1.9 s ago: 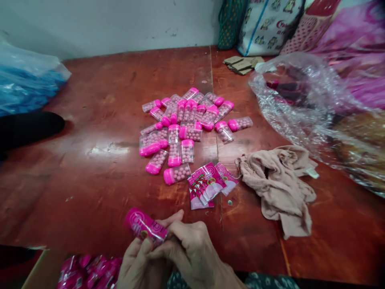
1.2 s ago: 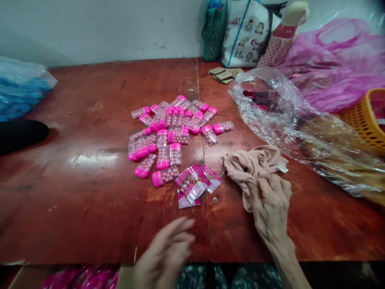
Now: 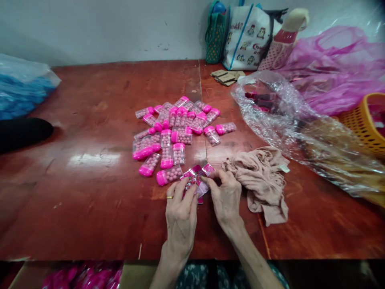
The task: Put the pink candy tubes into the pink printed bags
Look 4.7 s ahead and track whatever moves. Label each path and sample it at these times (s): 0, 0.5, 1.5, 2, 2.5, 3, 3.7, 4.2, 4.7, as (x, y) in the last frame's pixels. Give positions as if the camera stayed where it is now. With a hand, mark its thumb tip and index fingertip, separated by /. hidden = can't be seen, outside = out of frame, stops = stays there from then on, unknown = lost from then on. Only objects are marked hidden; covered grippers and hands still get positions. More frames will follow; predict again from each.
pink printed bag: (200, 180) (207, 177) (185, 202) (180, 199) (158, 212) (132, 204) (150, 201) (155, 193) (154, 189)
pink-capped candy tube: (170, 175) (170, 175) (170, 175) (170, 175) (170, 175) (168, 181) (176, 201) (182, 198) (179, 198)
left hand: (195, 194)/(200, 185) (199, 194)/(204, 185) (181, 192)/(180, 196) (178, 202)/(172, 202) (142, 203)/(144, 203) (115, 205)/(112, 205) (138, 198)/(136, 193) (149, 195)/(151, 187) (163, 193)/(160, 190)
right hand: (207, 175)/(208, 178) (220, 174)/(212, 168) (187, 199)/(186, 204) (188, 198)/(187, 212) (171, 186)/(170, 184) (165, 186)/(160, 182) (163, 215)/(167, 195) (171, 203)/(172, 191) (172, 204)/(170, 186)

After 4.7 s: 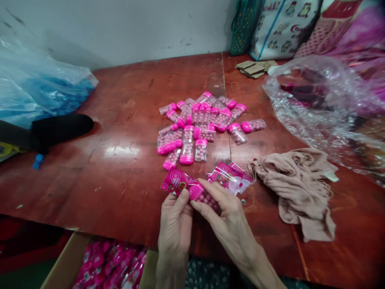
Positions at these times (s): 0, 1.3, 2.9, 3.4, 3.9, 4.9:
pink printed bag: (179, 184) (178, 183) (191, 187) (110, 239) hidden hidden
pink-capped candy tube: (203, 195) (193, 195) (193, 191) (112, 241) hidden hidden
pink printed bag: hidden (224, 181) (224, 181) (224, 181) (224, 181) (231, 175)
left hand: (189, 189)/(185, 186) (184, 188)/(193, 184) (193, 194)/(200, 209) (125, 239)/(139, 225) (184, 233)/(180, 221) (227, 201)/(229, 188)
right hand: (198, 201)/(195, 182) (196, 202)/(201, 179) (188, 208)/(185, 193) (179, 250)/(181, 208) (230, 179)/(233, 174) (238, 177)/(238, 179)

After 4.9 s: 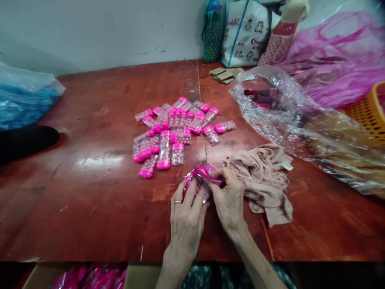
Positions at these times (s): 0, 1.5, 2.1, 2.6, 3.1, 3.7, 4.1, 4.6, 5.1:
pink printed bag: (205, 176) (223, 170) (214, 176) (207, 184) (201, 186) (198, 187) (195, 186) (198, 187) (198, 185)
left hand: (203, 201)/(204, 188) (203, 175)/(201, 160) (213, 173)/(214, 178) (203, 175)/(207, 180) (196, 177)/(193, 180) (187, 182)/(183, 179) (180, 181)/(184, 180) (185, 182)/(186, 187) (186, 184)/(187, 192)
right hand: (211, 177)/(211, 179) (231, 170)/(225, 167) (216, 181)/(213, 194) (210, 181)/(212, 201) (210, 181)/(207, 194) (206, 183)/(202, 187) (210, 179)/(207, 194) (214, 175)/(207, 186) (201, 181)/(199, 185)

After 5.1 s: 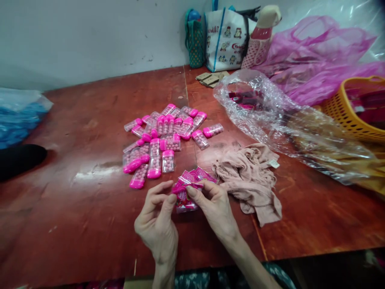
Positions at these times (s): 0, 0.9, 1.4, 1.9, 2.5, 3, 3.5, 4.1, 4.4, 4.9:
pink printed bag: (185, 193) (184, 191) (186, 195) (188, 195) (186, 197) (185, 194) (178, 194) (168, 200) (167, 201) (180, 206)
left hand: (174, 192)/(174, 201) (176, 192)/(171, 192) (178, 193)/(172, 195) (181, 196)/(178, 196) (187, 198)/(188, 195) (182, 196)/(182, 187) (172, 191)/(168, 188) (165, 193)/(167, 192) (151, 194)/(156, 193) (172, 202)/(178, 195)
right hand: (187, 188)/(187, 192) (197, 183)/(201, 204) (213, 178)/(211, 193) (209, 202)/(204, 189) (194, 192)/(193, 197) (193, 191)/(193, 201) unknown

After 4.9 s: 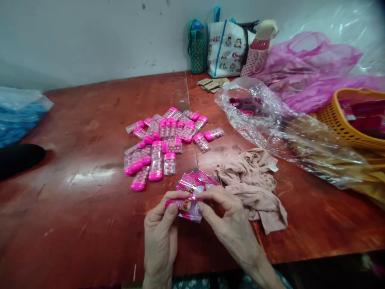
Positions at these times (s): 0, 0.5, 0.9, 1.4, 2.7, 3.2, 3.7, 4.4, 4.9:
pink printed bag: (183, 208) (158, 204) (154, 199) (161, 200) (154, 190) (163, 186) (166, 191) (184, 197) (80, 251)
pink-capped candy tube: (202, 142) (202, 142) (200, 152) (193, 196) (181, 199) (182, 199) (179, 200) (186, 199) (83, 252)
beige cloth: (253, 183) (253, 183) (253, 183) (253, 183) (253, 183) (253, 183) (253, 183) (253, 183) (247, 173)
left hand: (176, 203)/(181, 197) (156, 200)/(160, 196) (136, 196)/(147, 192) (155, 200)/(157, 192) (159, 192)/(173, 185) (171, 191)/(177, 191) (172, 194)/(178, 199) (187, 202)/(186, 208) (99, 250)/(104, 246)

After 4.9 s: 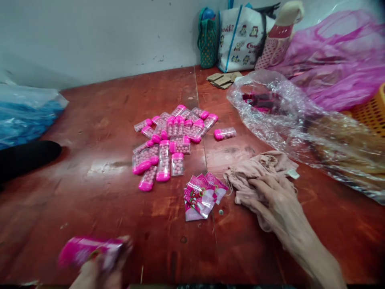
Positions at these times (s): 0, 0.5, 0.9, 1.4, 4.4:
pink printed bag: (199, 197) (199, 197) (198, 194) (201, 192) (177, 203)
beige cloth: (265, 179) (268, 186) stops
left hand: (108, 253)/(113, 248) (156, 241)/(153, 234) (199, 208)/(200, 197) (200, 208)/(201, 197) (170, 200)/(169, 200)
right hand: (244, 195)/(245, 185) (240, 182)/(241, 175) (208, 190)/(212, 196) (215, 186)/(211, 184) (225, 238)/(218, 214)

